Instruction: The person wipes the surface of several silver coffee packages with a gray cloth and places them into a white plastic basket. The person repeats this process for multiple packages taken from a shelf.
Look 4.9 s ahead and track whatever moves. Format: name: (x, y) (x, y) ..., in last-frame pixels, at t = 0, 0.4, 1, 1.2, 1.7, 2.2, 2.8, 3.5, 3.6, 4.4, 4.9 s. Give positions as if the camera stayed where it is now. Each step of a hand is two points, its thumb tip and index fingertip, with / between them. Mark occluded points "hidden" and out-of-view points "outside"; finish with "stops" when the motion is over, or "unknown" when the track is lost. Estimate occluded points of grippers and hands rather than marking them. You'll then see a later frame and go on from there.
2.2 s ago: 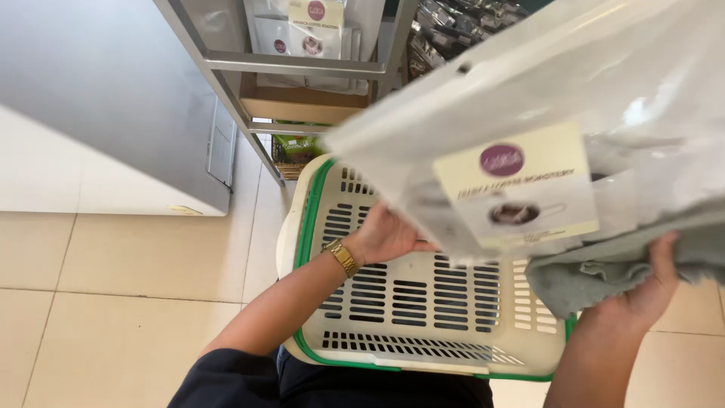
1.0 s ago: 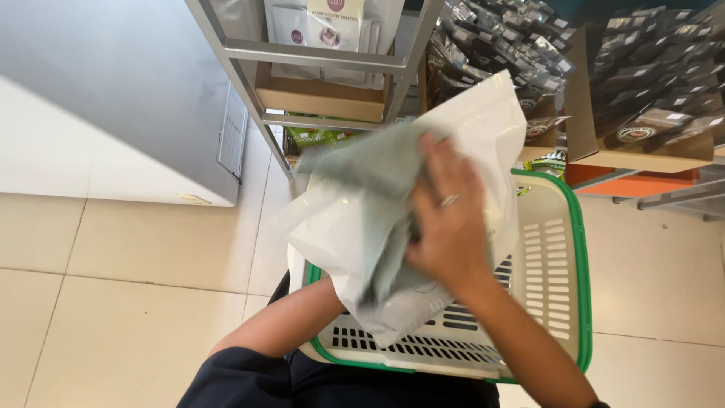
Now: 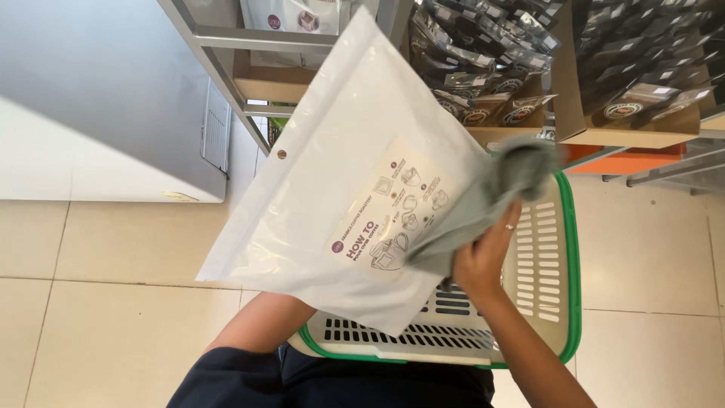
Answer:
large white coffee bag: (346, 193) (344, 179) (267, 166) (301, 103) (364, 10) (349, 32) (336, 40) (336, 33) (336, 33) (308, 38) (308, 38)
gray cloth: (487, 204) (438, 246) (428, 271) (428, 271) (428, 271) (428, 271) (428, 271) (428, 271) (428, 271) (442, 293) (462, 305)
left hand: (322, 201)/(354, 164) (310, 165)/(332, 119) (246, 129)/(270, 88) (222, 102)/(253, 69) (236, 23)/(250, 6) (278, 3)/(286, 5) (281, 14)/(277, 18) (285, 13)/(258, 0) (285, 11)/outside (328, 124)/(315, 125) (314, 149)/(304, 119)
right hand: (460, 227)/(487, 198) (416, 287)/(452, 235) (345, 212)/(315, 197) (371, 118)/(355, 95) outside (404, 15)/(408, 21) (396, 21)/(404, 20) (384, 44)/(390, 10) (387, 41)/outside (460, 325)/(435, 275) (473, 344)/(455, 282)

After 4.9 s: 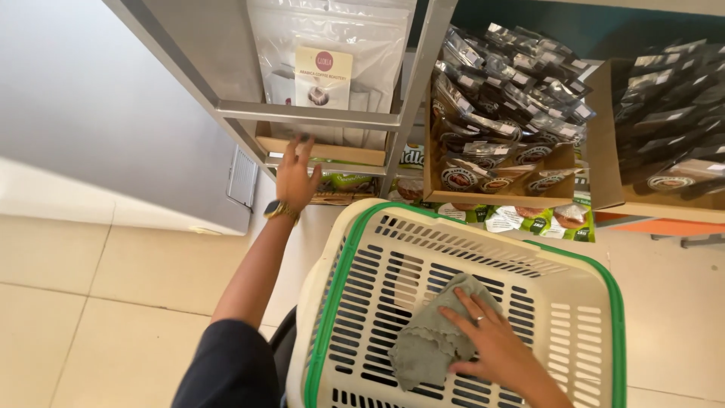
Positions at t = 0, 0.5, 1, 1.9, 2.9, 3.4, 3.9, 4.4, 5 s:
gray cloth: (442, 332) (443, 342) (440, 346) (437, 338) (435, 335) (422, 342) (453, 294) (489, 284) (563, 289)
silver coffee pouch: hidden hidden hidden hidden hidden hidden (437, 175) (447, 156) (484, 135)
left hand: (318, 166)/(311, 137) (287, 347)/(268, 335) (284, 286)/(279, 284) (342, 148)/(335, 146) (337, 159)/(330, 134) (320, 199)/(314, 182) (367, 179)/(370, 165) (441, 154)/(442, 155) (462, 100)/(463, 103)
right hand: (448, 373)/(438, 308) (452, 356)/(429, 317) (450, 387)/(430, 317) (450, 388)/(426, 310) (443, 381)/(419, 303) (444, 372)/(402, 322) (466, 326)/(479, 299) (498, 309)/(506, 290) (561, 282)/(588, 271)

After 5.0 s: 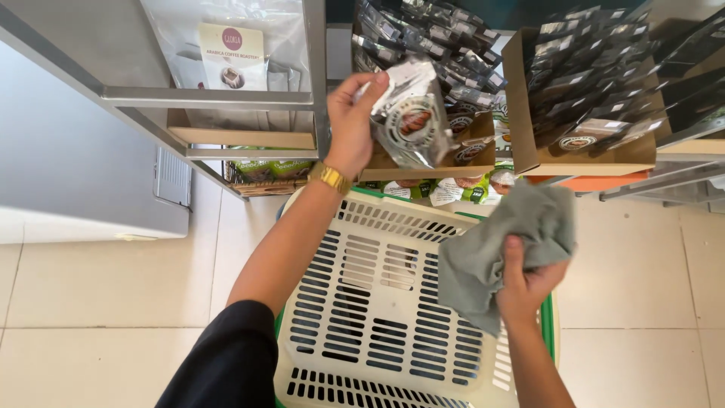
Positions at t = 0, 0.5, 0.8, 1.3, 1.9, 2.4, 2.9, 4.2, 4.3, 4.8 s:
gray cloth: (504, 252) (484, 236) (460, 228) (462, 288) (454, 276) (479, 282) (506, 282) (510, 247) (510, 245) (522, 231)
silver coffee pouch: (410, 116) (451, 222) (431, 237) (440, 233) (434, 242) (445, 250) (480, 245) (449, 268) (449, 263) (396, 220)
left hand: (386, 84)/(387, 86) (437, 219)/(439, 220) (432, 227)/(433, 225) (424, 212)/(401, 192) (431, 256)/(447, 227) (424, 236)/(435, 250) (455, 278)/(453, 245) (434, 244)/(450, 264) (425, 221)/(440, 239) (386, 217)/(379, 213)
right hand: (502, 245)/(524, 231) (471, 236)/(517, 200) (431, 257)/(438, 228) (449, 235)/(456, 226) (472, 235)/(472, 206) (461, 252)/(475, 224) (506, 251)/(518, 233) (488, 254)/(498, 229) (488, 251)/(497, 231) (515, 209)/(527, 202)

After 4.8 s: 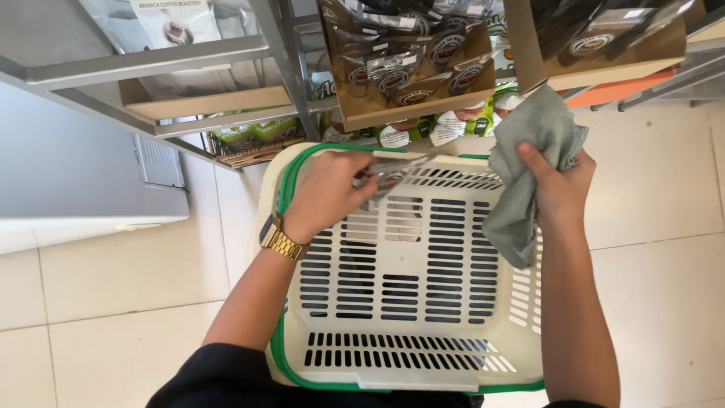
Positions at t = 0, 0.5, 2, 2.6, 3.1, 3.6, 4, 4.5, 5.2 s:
gray cloth: (532, 170) (519, 167) (512, 171) (512, 170) (507, 174) (509, 176) (508, 202) (473, 261) (513, 232)
silver coffee pouch: (387, 178) (321, 179) (318, 188) (319, 190) (319, 198) stops
silver coffee pouch: (415, 95) (415, 95) (415, 95) (415, 95) (415, 91) (441, 65) (432, 161) (440, 207) (425, 206)
left hand: (377, 177)/(369, 174) (295, 179)/(293, 163) (319, 163)/(319, 165) (319, 170)/(326, 163) (413, 93)/(414, 80) (435, 49)/(432, 42) (427, 99)/(425, 74) (391, 195)/(405, 177) (377, 190)/(414, 180)
right hand: (524, 146)/(537, 136) (512, 138)/(520, 127) (505, 139)/(514, 126) (505, 140)/(512, 127) (502, 143)/(511, 131) (508, 140)/(515, 131) (515, 185)/(558, 142) (450, 240)/(497, 183) (580, 228)/(573, 179)

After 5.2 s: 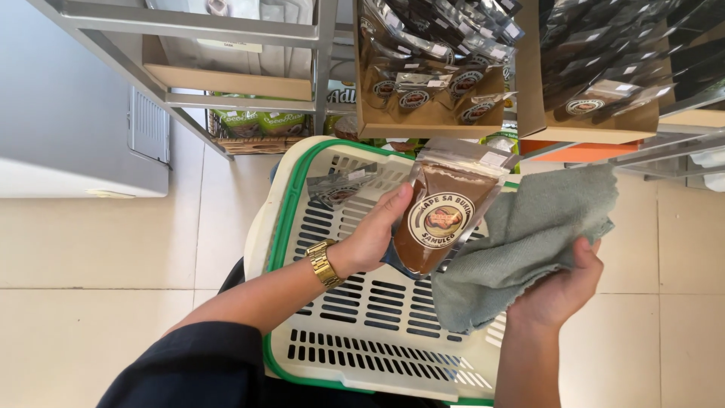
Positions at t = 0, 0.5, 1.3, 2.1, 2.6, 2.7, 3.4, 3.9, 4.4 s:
gray cloth: (523, 244) (531, 233) (457, 200) (493, 234) (426, 302) (432, 299) (580, 232) (583, 228) (573, 224)
silver coffee pouch: (445, 210) (440, 209) (420, 255) (454, 266) (425, 233) (431, 226) (406, 198) (394, 202) (394, 202)
left hand: (405, 187)/(436, 185) (398, 182)/(428, 182) (433, 211)/(456, 223) (456, 259)/(435, 261) (406, 207)/(408, 192) (415, 205)/(415, 180) (407, 203)/(404, 198) (442, 119)/(430, 101) (399, 83)/(405, 75)
right hand: (587, 245)/(582, 204) (581, 260)/(580, 204) (426, 247)/(457, 198) (516, 216)/(514, 217) (417, 288)/(420, 236) (422, 278)/(426, 230) (566, 214)/(594, 200) (570, 211)/(598, 195) (559, 205)/(580, 192)

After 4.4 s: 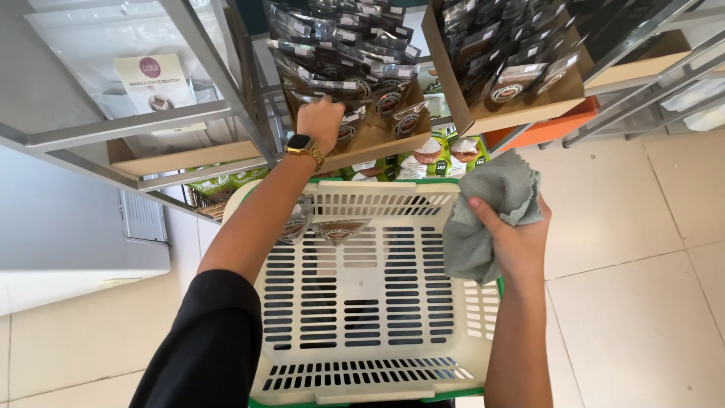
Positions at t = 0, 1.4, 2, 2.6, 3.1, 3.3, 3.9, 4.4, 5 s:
gray cloth: (491, 215) (412, 221) (495, 232) (393, 231) (475, 198) (514, 201) (524, 205) (509, 215) (506, 212)
silver coffee pouch: (343, 127) (391, 271) (425, 239) (377, 283) (415, 245) (413, 233) (390, 212) (379, 214) (379, 214)
silver coffee pouch: (316, 125) (316, 125) (316, 125) (316, 125) (316, 125) (316, 125) (316, 125) (332, 119) (345, 114)
left hand: (330, 120)/(334, 112) (406, 310)/(422, 238) (401, 252)/(405, 217) (388, 225)/(410, 213) (396, 234)/(388, 224) (395, 238)/(389, 228) (381, 213)/(371, 201) (340, 114)/(345, 96) (333, 104)/(336, 92)
right hand: (472, 201)/(490, 184) (386, 264)/(419, 215) (548, 219)/(529, 180) (383, 276)/(397, 217) (501, 196)/(495, 175) (549, 191)/(539, 162) (564, 192)/(549, 168) (576, 198)/(554, 171) (565, 198)/(537, 174)

